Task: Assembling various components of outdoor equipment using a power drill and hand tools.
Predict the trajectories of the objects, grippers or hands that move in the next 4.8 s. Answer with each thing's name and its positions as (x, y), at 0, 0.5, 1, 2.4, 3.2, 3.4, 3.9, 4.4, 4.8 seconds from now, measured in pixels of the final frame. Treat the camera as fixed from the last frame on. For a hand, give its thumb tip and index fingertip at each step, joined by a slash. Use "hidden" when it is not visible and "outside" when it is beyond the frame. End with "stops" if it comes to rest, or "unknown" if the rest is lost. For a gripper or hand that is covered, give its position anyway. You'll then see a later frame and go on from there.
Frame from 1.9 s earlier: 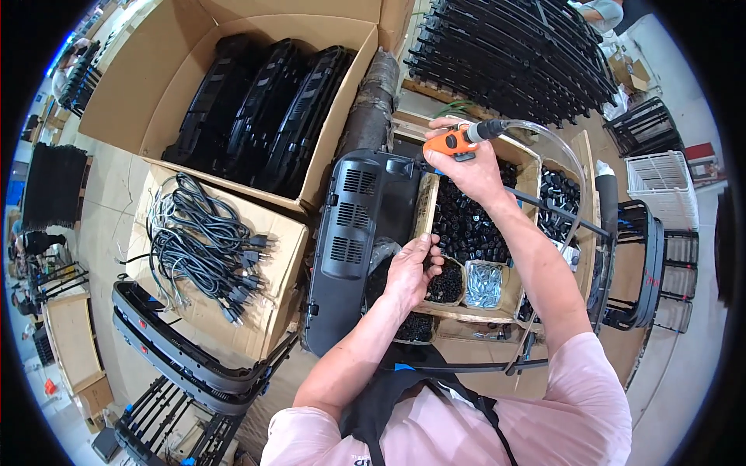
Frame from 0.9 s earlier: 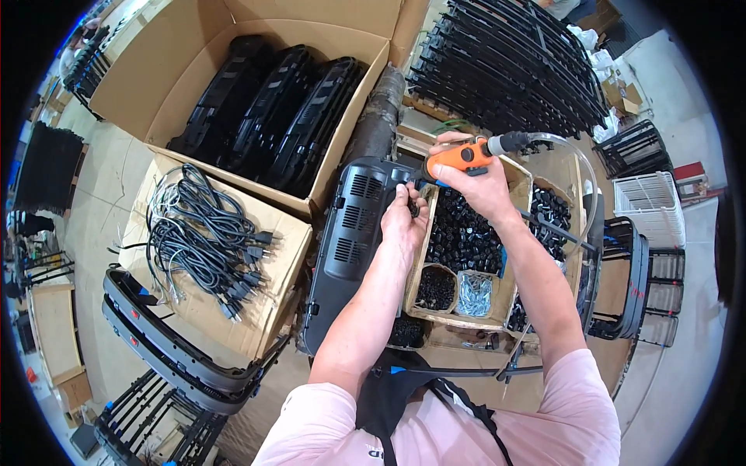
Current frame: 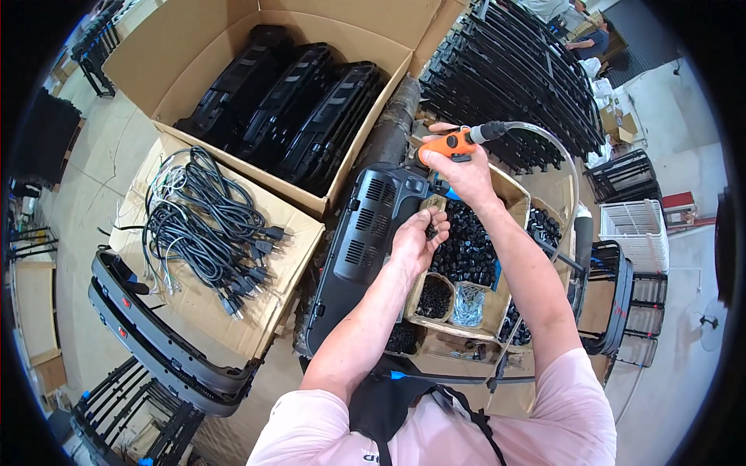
orange pneumatic screwdriver: (449, 146) (438, 142) (448, 142) (389, 158) (379, 148) (431, 151) (572, 365) (509, 414) (445, 348)
handful of small black screws: (430, 232) (424, 236) (418, 232) (406, 257) (386, 299) (394, 325) hidden hidden hidden
left hand: (425, 209)/(437, 209) (423, 215)/(430, 215) (412, 209)/(421, 212) (393, 238)/(408, 234) (381, 281)/(397, 280) (394, 304)/(409, 307) (415, 325)/(417, 327) (427, 364)/(403, 362) (427, 356)/(401, 358)
right hand: (427, 155)/(434, 132) (417, 154)/(421, 141) (424, 151)/(431, 127) (372, 173)/(375, 155) (359, 167)/(368, 142) (397, 169)/(409, 142) (558, 366)/(576, 334) (499, 411)/(499, 400) (443, 343)/(436, 341)

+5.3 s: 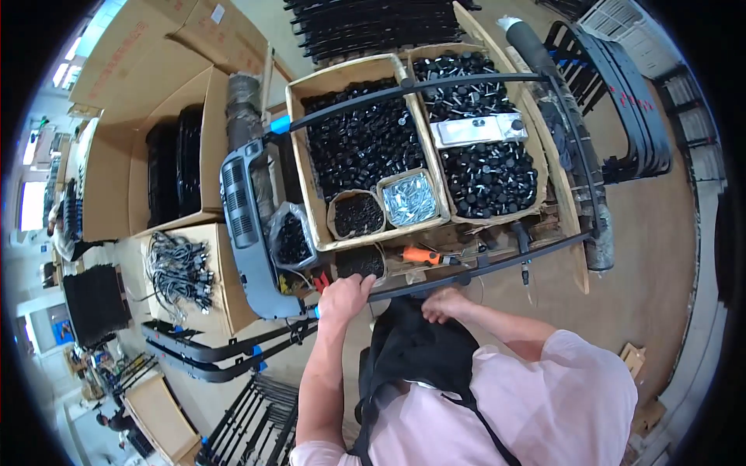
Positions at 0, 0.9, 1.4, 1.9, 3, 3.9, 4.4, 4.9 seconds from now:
black metal frame with vented console panel: (245, 233) (266, 214) (165, 272) (114, 448) (260, 305) (241, 303) (241, 303) hidden
left hand: (371, 279)/(358, 288) (326, 281)/(350, 273) (283, 358)/(296, 342) (170, 458)/(167, 438) (201, 345)/(195, 341) (333, 371)/(336, 374) (337, 336)/(342, 336) (415, 281)/(418, 280)
right hand: (426, 305)/(425, 311) (356, 82)/(373, 77) outside unknown

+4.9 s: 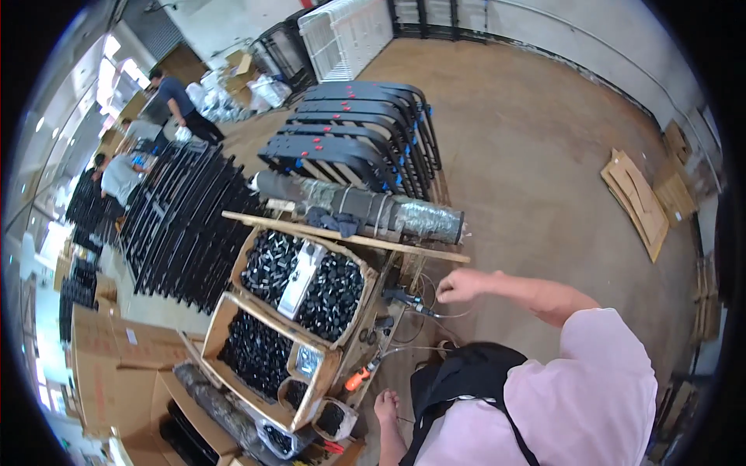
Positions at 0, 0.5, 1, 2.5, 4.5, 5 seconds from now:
black metal frame with blue clips: (379, 90) (379, 90) (381, 91) (524, 181) (234, 320) (250, 301)
left hand: (387, 393)/(390, 390) (407, 368)/(411, 368) (424, 371)/(429, 371) (537, 198)/(541, 210) (273, 465)/outside outside
right hand: (441, 302)/(440, 298) (425, 88)/(426, 89) (389, 90)/(391, 101) (562, 277)/(553, 290) (401, 290)/(398, 286) (393, 309)/(400, 290)

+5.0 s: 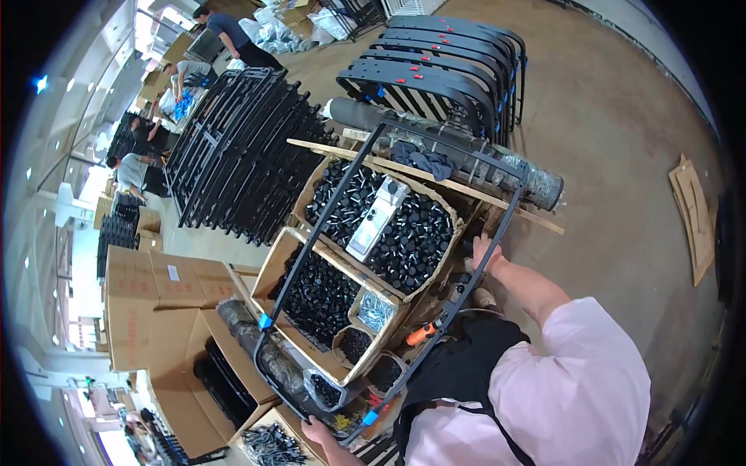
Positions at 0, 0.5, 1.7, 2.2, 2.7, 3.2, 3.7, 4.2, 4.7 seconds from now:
black metal frame with blue clips: (315, 235) (323, 216) stops
black pneumatic drill with teal band: (470, 248) (481, 242) (548, 158) (544, 161) (546, 160) (431, 101) (364, 88) (361, 90) (360, 93)
left hand: (309, 416)/(302, 418) (311, 335)/(309, 329) (543, 140)/(544, 143) (542, 149)/(542, 149) (550, 144)/(550, 148) (431, 86)/(433, 88) (357, 76)/(361, 77) stops
right hand: (468, 262)/(477, 242) (494, 256)/(496, 246) (547, 176)/(553, 175) (546, 184)/(552, 190) (548, 183)/(550, 185) (438, 123)/(454, 126) (372, 97)/(384, 101) (373, 100)/(387, 101) (376, 106)/(380, 108)

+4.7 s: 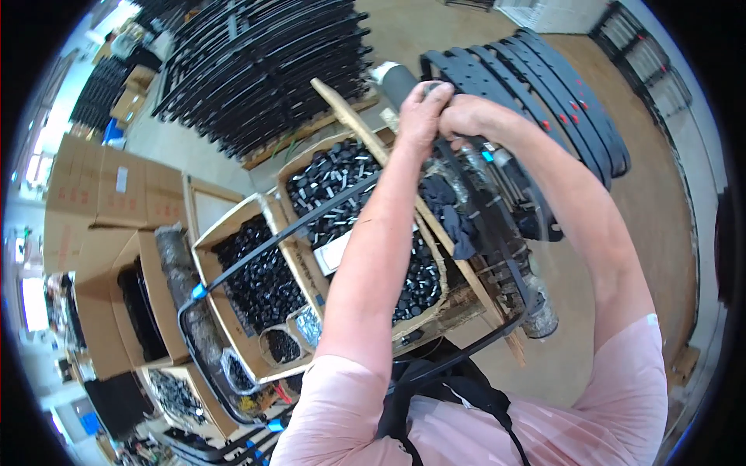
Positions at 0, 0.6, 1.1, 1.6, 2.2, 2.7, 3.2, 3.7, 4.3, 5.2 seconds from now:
black pneumatic drill with teal band: (445, 107) (467, 97) (269, 209) (256, 214) (265, 217) (265, 212) (345, 346) (385, 430) (377, 423) (383, 421)
left hand: (449, 85)/(450, 86) (460, 72)/(460, 74) (259, 188)/(267, 184) (247, 194)/(256, 188) (254, 201)/(262, 194) (251, 193)/(261, 190) (339, 343)/(349, 328) (378, 426)/(387, 418) (369, 419)/(377, 411) (377, 417)/(384, 411)
right hand: (451, 134)/(452, 137) (457, 124)/(456, 122) (278, 231)/(301, 232) (265, 237)/(287, 236) (272, 240)/(290, 241) (273, 230)/(283, 228) (352, 368)/(378, 353) (388, 441)/(409, 433) (382, 436)/(399, 421) (387, 436)/(396, 420)

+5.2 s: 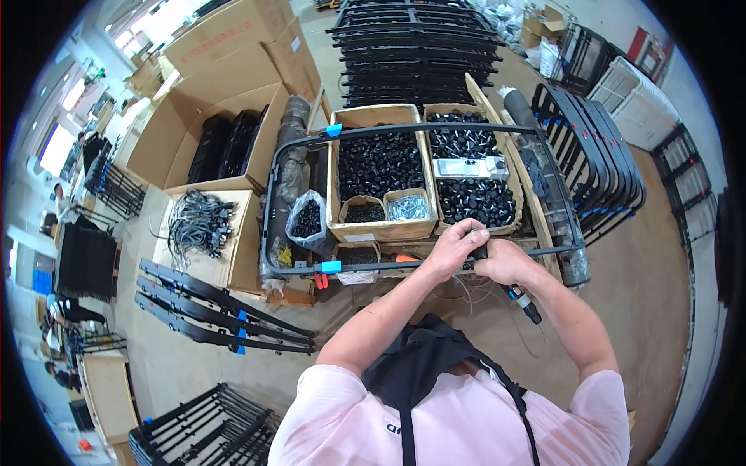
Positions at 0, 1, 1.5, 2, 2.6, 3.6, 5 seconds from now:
black pneumatic drill with teal band: (480, 250) (340, 186) (334, 182) (335, 180) (335, 174) (331, 185) (344, 172)
left hand: (484, 232)/(486, 235) (341, 176)/(335, 192) (335, 171)/(328, 186) (337, 171)/(327, 185) (334, 165)/(326, 180) (335, 175)/(326, 188) (352, 168)/(337, 175)
right hand: (479, 269)/(484, 264) (354, 208)/(348, 181) (346, 200)/(344, 176) (344, 199)/(345, 174) (343, 194)/(342, 175) (344, 206)/(343, 187) (356, 197)/(357, 168)

